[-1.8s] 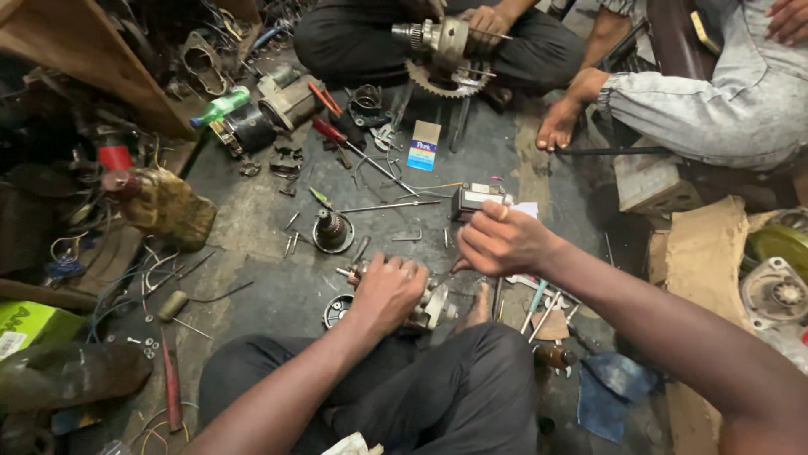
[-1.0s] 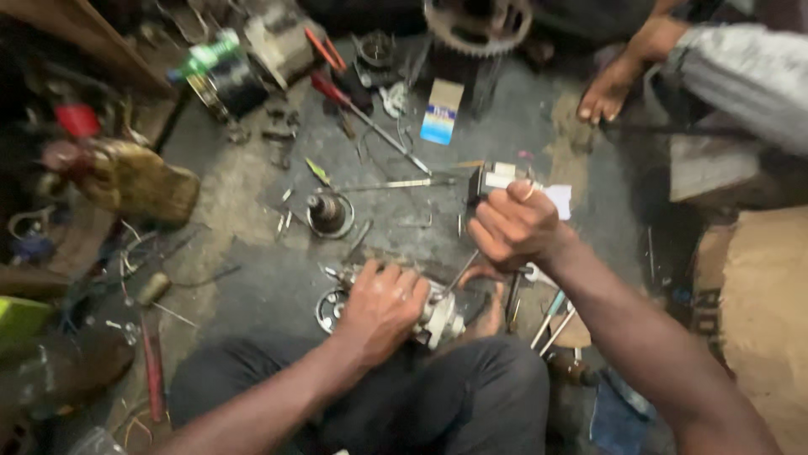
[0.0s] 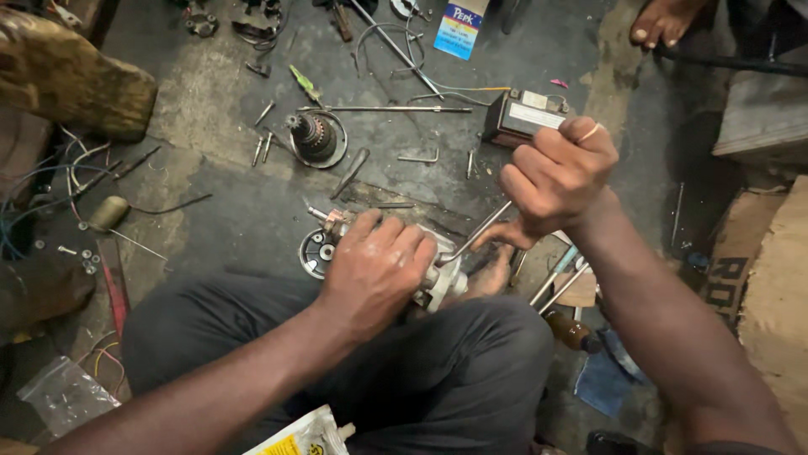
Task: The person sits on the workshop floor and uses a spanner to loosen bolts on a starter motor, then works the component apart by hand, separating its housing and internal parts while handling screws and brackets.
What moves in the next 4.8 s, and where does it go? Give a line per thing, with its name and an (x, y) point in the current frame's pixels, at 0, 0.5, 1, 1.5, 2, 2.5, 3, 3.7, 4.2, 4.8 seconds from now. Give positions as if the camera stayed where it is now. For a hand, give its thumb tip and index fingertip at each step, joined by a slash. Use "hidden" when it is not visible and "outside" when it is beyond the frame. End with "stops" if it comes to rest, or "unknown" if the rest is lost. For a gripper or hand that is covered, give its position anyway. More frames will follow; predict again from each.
long steel ring spanner: (502, 210) (503, 205) (505, 215) (515, 228) (517, 263) (507, 258) (510, 225) (510, 233) (473, 245) (480, 236)
left hand: (415, 263)/(418, 245) (415, 262)/(421, 243) (419, 264)/(419, 258) (424, 266)/(423, 264) (424, 261)/(424, 255) (420, 261)/(423, 254) (419, 259)/(422, 244) (421, 259)/(420, 245) stops
right hand: (467, 224)/(538, 187) (471, 218)/(532, 185) (475, 223)/(514, 178) (610, 171)/(549, 194) (621, 250)/(545, 257) (594, 227)/(534, 251) (599, 172)/(548, 184) (534, 221)/(566, 202) (493, 239)/(533, 197) (499, 230)/(532, 196)

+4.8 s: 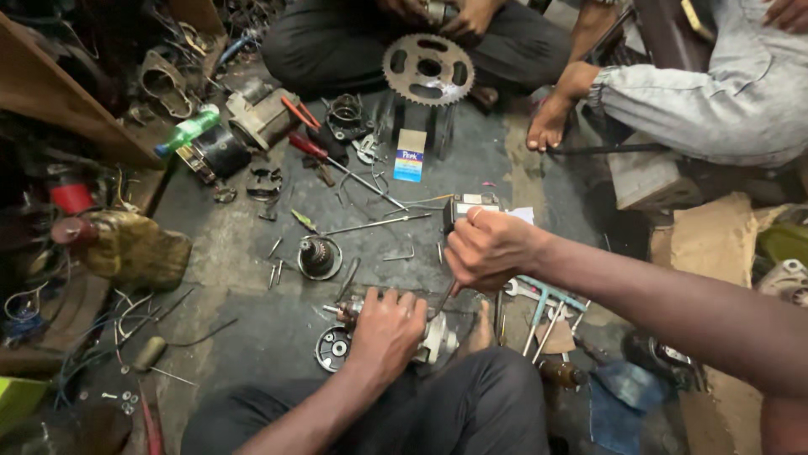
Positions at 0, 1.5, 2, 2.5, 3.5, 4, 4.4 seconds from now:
long steel ring spanner: (452, 288) (450, 285) (457, 281) (457, 278) (450, 264) (477, 238) (463, 269)
left hand: (412, 328)/(412, 314) (409, 321)/(409, 313) (417, 320)/(416, 310) (416, 316)/(414, 311) (416, 322)/(412, 307) (415, 314)/(414, 306) (428, 305)/(423, 298)
right hand: (464, 282)/(476, 253) (459, 275)/(474, 255) (468, 273)/(486, 254) (459, 276)/(483, 251) (457, 271)/(462, 234) (474, 256)/(506, 216) (440, 297)/(445, 281)

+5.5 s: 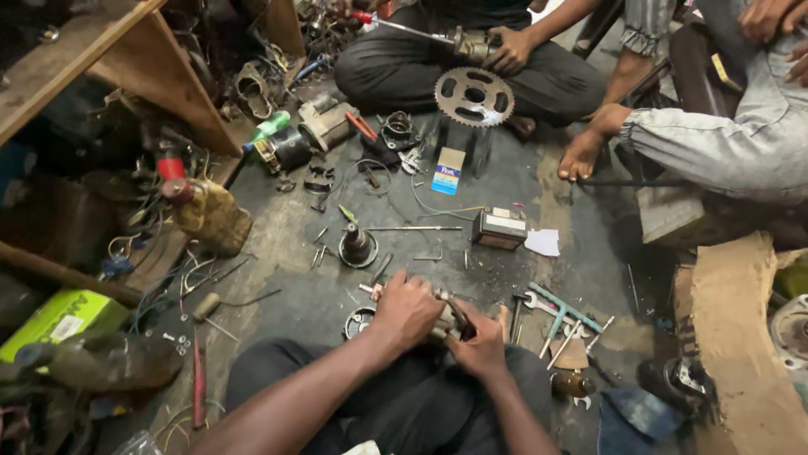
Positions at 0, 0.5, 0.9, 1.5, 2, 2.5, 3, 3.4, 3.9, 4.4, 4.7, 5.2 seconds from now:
long steel ring spanner: (457, 316) (520, 330) (538, 335) (498, 318) (486, 291) (478, 280) (474, 275) (490, 283) (484, 263) (482, 248) stops
left hand: (430, 310)/(429, 308) (426, 319)/(426, 300) (427, 315)/(427, 299) (425, 304)/(426, 298) (424, 300)/(425, 297) (424, 296)/(428, 292) (431, 303)/(432, 292) (431, 299)/(431, 293) (430, 301)/(430, 295) (433, 300)/(431, 294) (434, 311)/(432, 295) (442, 290)/(442, 290)
right hand: (442, 335)/(451, 299) (511, 339)/(530, 306) (532, 349)/(521, 341) (486, 294)/(476, 317) (474, 268)/(468, 299) (467, 254)/(470, 278) (502, 222)/(491, 260) (530, 237)/(506, 270) (519, 203)/(505, 238) (505, 184)/(500, 216) (519, 164)/(507, 203) (525, 156)/(503, 191)

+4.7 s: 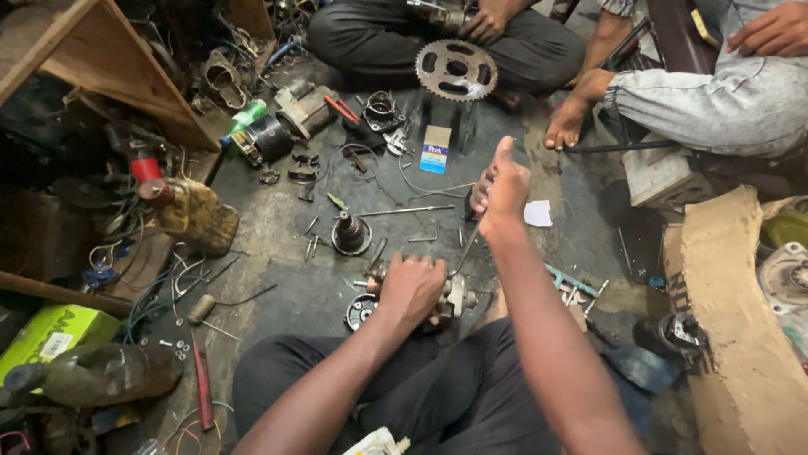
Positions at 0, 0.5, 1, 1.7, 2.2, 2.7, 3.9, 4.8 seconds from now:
long steel ring spanner: (478, 224) (482, 222) (476, 222) hidden hidden hidden hidden (558, 313)
starter motor body with armature and solenoid: (423, 294) (424, 291) (422, 296) (426, 291) (425, 294) (443, 281) (457, 294) (450, 298)
left hand: (436, 292)/(432, 276) (442, 270)/(442, 270) (440, 272)/(439, 272) (433, 271)/(433, 268) (435, 286)/(436, 276) (463, 292)/(456, 278) (444, 344)/(423, 268) (401, 360)/(392, 305)
right hand: (512, 136)/(502, 177) (517, 128)/(497, 166) (493, 136)/(485, 176) (553, 239)/(563, 265) (551, 255)/(568, 256) (534, 276)/(542, 273) (483, 313)/(477, 270) outside

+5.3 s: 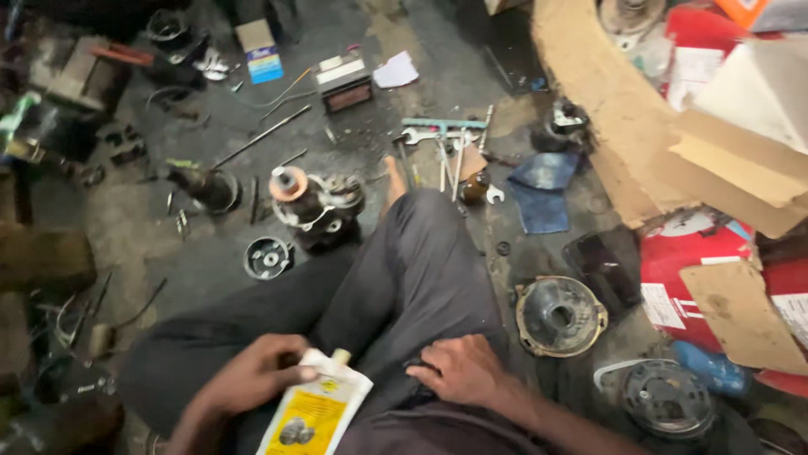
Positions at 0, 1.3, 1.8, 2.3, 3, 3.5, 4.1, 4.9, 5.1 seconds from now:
black cylindrical motor housing with brush plate: (561, 128) (561, 128) (564, 126) (536, 135) (331, 272) (244, 306) (234, 274) (254, 270) (243, 302)
yellow and white grease pouch: (311, 411) (186, 318) stops
right hand: (412, 372)/(432, 365) (538, 143)/(573, 137) (533, 108)/(579, 110) (507, 140)/(532, 125) (322, 326)/(315, 228) (346, 255)/(334, 224) (326, 313)/(321, 246) (277, 329)/(317, 226) (271, 349)/(323, 271)

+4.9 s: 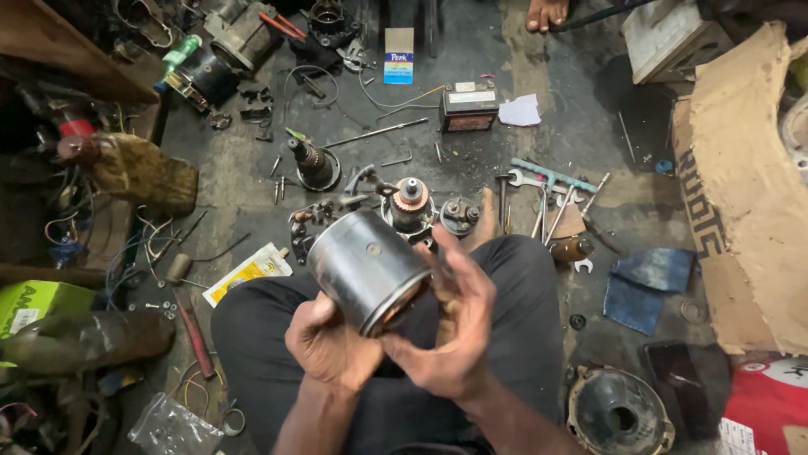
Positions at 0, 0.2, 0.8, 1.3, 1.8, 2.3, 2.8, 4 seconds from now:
starter motor body with armature and solenoid: (423, 212) (423, 212) (423, 212) (423, 212) (423, 212) (423, 212) (423, 212) (439, 231)
black cylindrical motor housing with brush plate: (369, 270) (356, 302) (404, 320) (400, 320) (361, 326) (359, 321) (356, 216) (405, 183)
left hand: (318, 303)/(354, 253) (287, 331)/(364, 246) (411, 371)/(397, 275) (417, 360)/(380, 266) (310, 318)/(373, 293) (311, 342)/(358, 255) (370, 243)/(347, 172) (421, 221)/(413, 148)
right hand: (379, 340)/(456, 256) (370, 358)/(460, 307) (436, 349)/(478, 330) (420, 371)/(468, 290) (353, 403)/(428, 297) (376, 387)/(446, 292) (433, 270)/(504, 206) (427, 248)/(478, 199)

